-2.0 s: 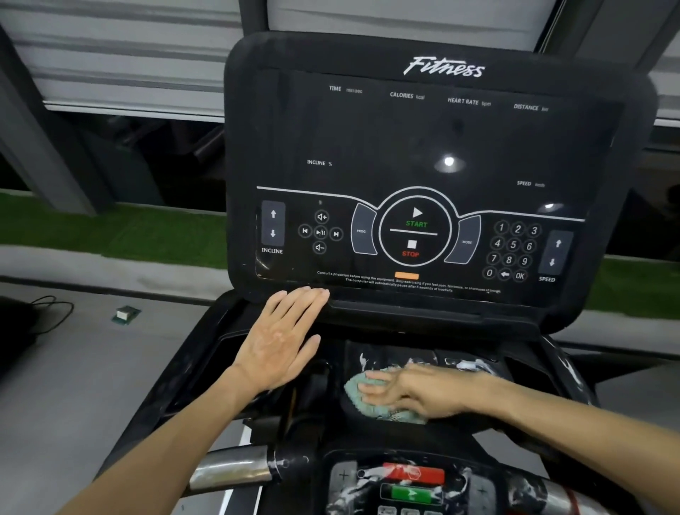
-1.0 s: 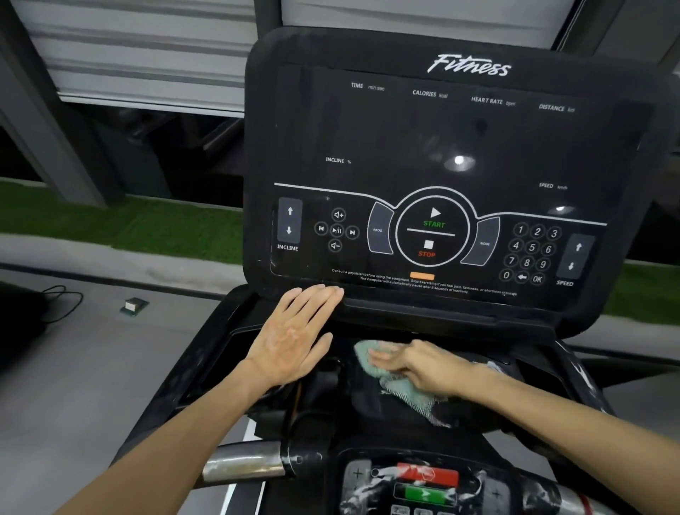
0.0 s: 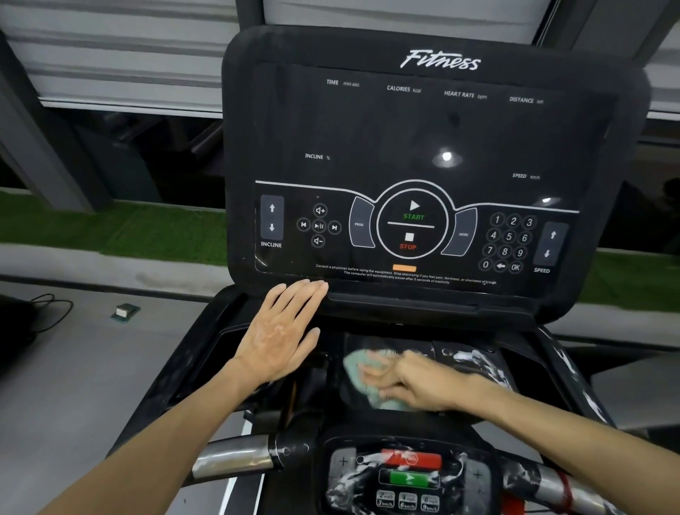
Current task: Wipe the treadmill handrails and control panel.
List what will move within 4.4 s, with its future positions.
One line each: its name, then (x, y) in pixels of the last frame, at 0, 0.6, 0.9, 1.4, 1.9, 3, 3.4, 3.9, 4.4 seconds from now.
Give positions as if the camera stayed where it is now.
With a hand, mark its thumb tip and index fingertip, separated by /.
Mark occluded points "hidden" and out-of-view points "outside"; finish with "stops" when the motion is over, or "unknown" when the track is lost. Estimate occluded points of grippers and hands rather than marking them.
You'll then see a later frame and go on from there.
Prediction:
light green cleaning cloth: (370, 379) (375, 379) (403, 383) (406, 382) (415, 385) (408, 383) (419, 380) (422, 387) (419, 389)
right hand: (378, 389)/(361, 376) (384, 384)/(358, 358) (411, 383)/(384, 364) (421, 387)/(396, 370) (434, 388)/(406, 378) (423, 385)/(397, 375) (431, 383)/(416, 378) (450, 390)/(418, 384) (445, 386)/(411, 380)

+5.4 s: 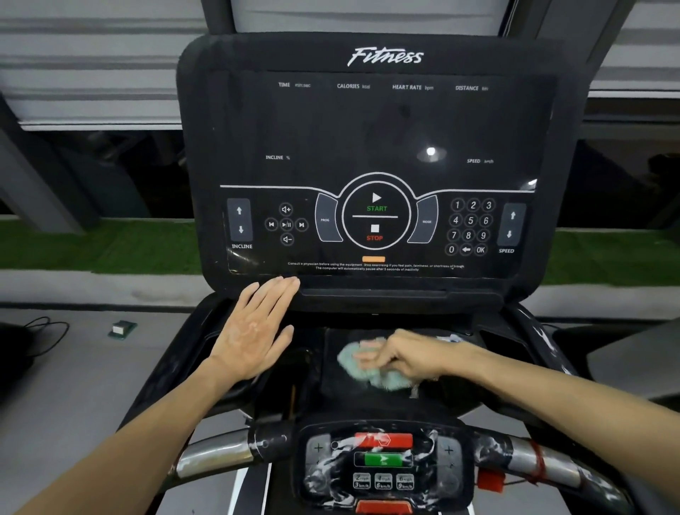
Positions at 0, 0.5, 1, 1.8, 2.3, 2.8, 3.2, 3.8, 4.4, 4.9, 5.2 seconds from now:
light green cleaning cloth: (369, 366) (373, 358) (368, 355) (405, 353) (448, 359) (451, 364) (432, 356) (461, 372) (431, 339) (446, 354) (453, 350)
left hand: (287, 323)/(291, 280) (288, 323)/(292, 280) (290, 325)/(293, 281) (291, 326)/(293, 281) (367, 328)/(379, 286) (362, 328)/(377, 287) (366, 329)/(378, 289) stops
right hand: (381, 364)/(359, 361) (373, 348)/(352, 339) (377, 350)/(351, 340) (418, 354)/(395, 343) (456, 356)/(440, 342) (475, 360)/(438, 330) (445, 363)/(424, 334) (474, 362)/(460, 335) (455, 371)/(436, 346) (465, 370)/(443, 344) (465, 363)/(454, 341)

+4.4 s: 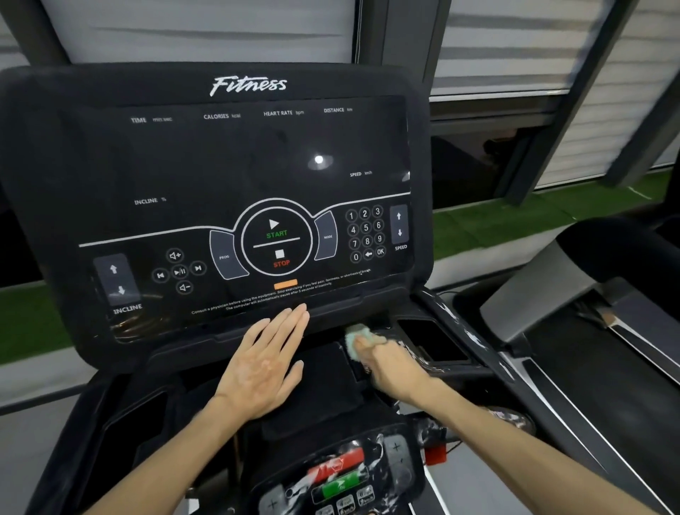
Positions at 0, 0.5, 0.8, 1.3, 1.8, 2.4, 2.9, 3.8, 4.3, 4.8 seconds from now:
light green cleaning cloth: (358, 343) (374, 353) (379, 347) (389, 358) (425, 376) (438, 378) (440, 368) (430, 374) (445, 373) (468, 276)
left hand: (297, 360)/(298, 312) (296, 360)/(298, 313) (297, 361)/(297, 312) (297, 359)/(297, 312) (299, 359)/(298, 312) (375, 337)/(386, 298) (382, 312)/(406, 283) (380, 311)/(404, 284) (383, 312)/(404, 284) (486, 265)/(469, 236)
right hand: (385, 367)/(364, 349) (393, 362)/(369, 344) (392, 356)/(378, 338) (392, 357)/(381, 341) (428, 378)/(429, 374) (438, 375)/(422, 352) (441, 381)/(428, 336) (422, 371)/(417, 343) (440, 354)/(443, 362) (464, 241)/(482, 257)

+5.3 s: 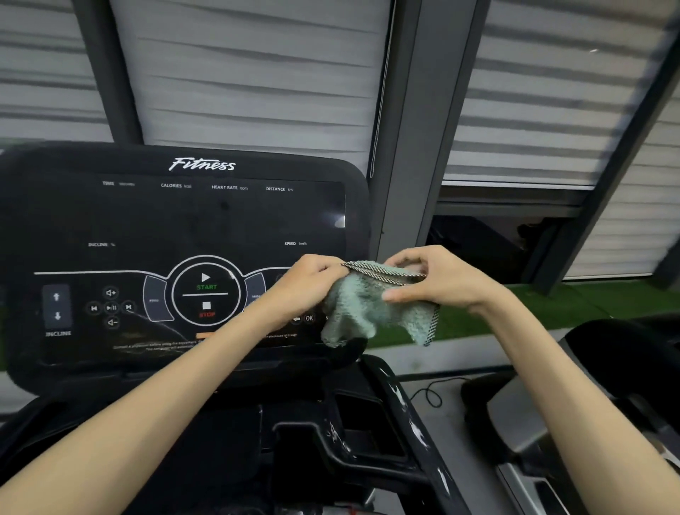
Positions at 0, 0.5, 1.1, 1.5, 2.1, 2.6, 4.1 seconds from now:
light green cleaning cloth: (374, 303) (369, 307) (363, 311) (371, 320) (379, 313) (383, 323) (327, 430)
left hand: (345, 270)/(338, 292) (369, 259)/(383, 282) (360, 290)/(348, 260) (354, 299)/(347, 305) (361, 333)/(365, 302) (330, 319)/(359, 326) (312, 372)/(334, 347)
right hand: (380, 298)/(381, 278) (387, 257)/(384, 260) (385, 309)/(385, 284) (389, 311)/(385, 310) (398, 315)/(391, 294) (411, 321)/(408, 328) (323, 424)/(334, 395)

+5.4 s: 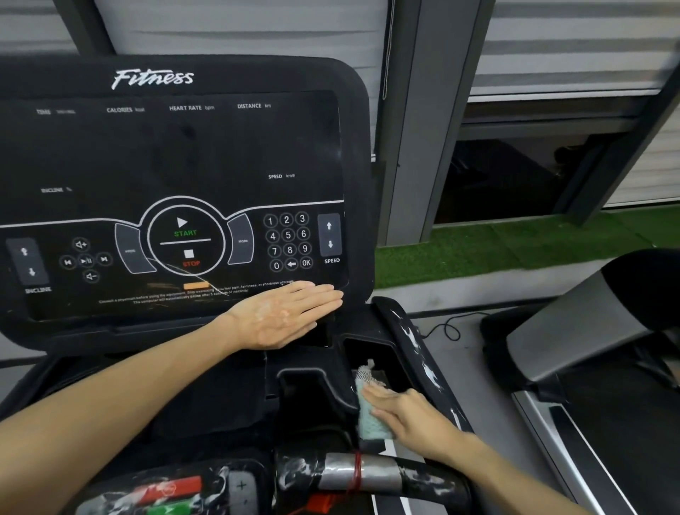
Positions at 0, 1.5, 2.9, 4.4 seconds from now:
light green cleaning cloth: (371, 409) (391, 413) (410, 398) (393, 322)
left hand: (314, 317)/(336, 293) (315, 318)/(336, 294) (362, 383)/(370, 361) (366, 374)/(375, 334)
right hand: (371, 406)/(359, 382) (395, 412)/(379, 384) (412, 386)/(400, 375) (394, 318)/(395, 304)

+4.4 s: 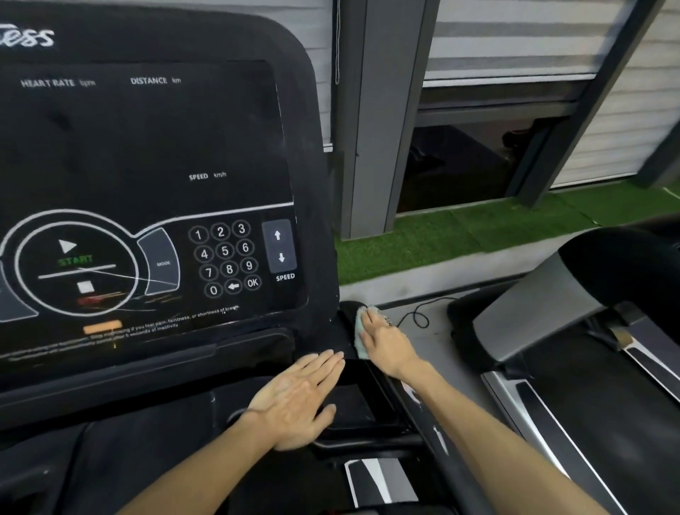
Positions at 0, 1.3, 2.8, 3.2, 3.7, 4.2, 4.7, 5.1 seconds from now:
light green cleaning cloth: (363, 332) (384, 362) (395, 381) (433, 448) (421, 427) (406, 404) (423, 433) (453, 485)
right hand: (364, 328)/(365, 311) (383, 362)/(379, 337) (393, 374)/(396, 348) (435, 433)/(423, 404) (422, 426)/(409, 391) (407, 402)/(398, 370) (419, 428)/(415, 390) (452, 482)/(442, 433)

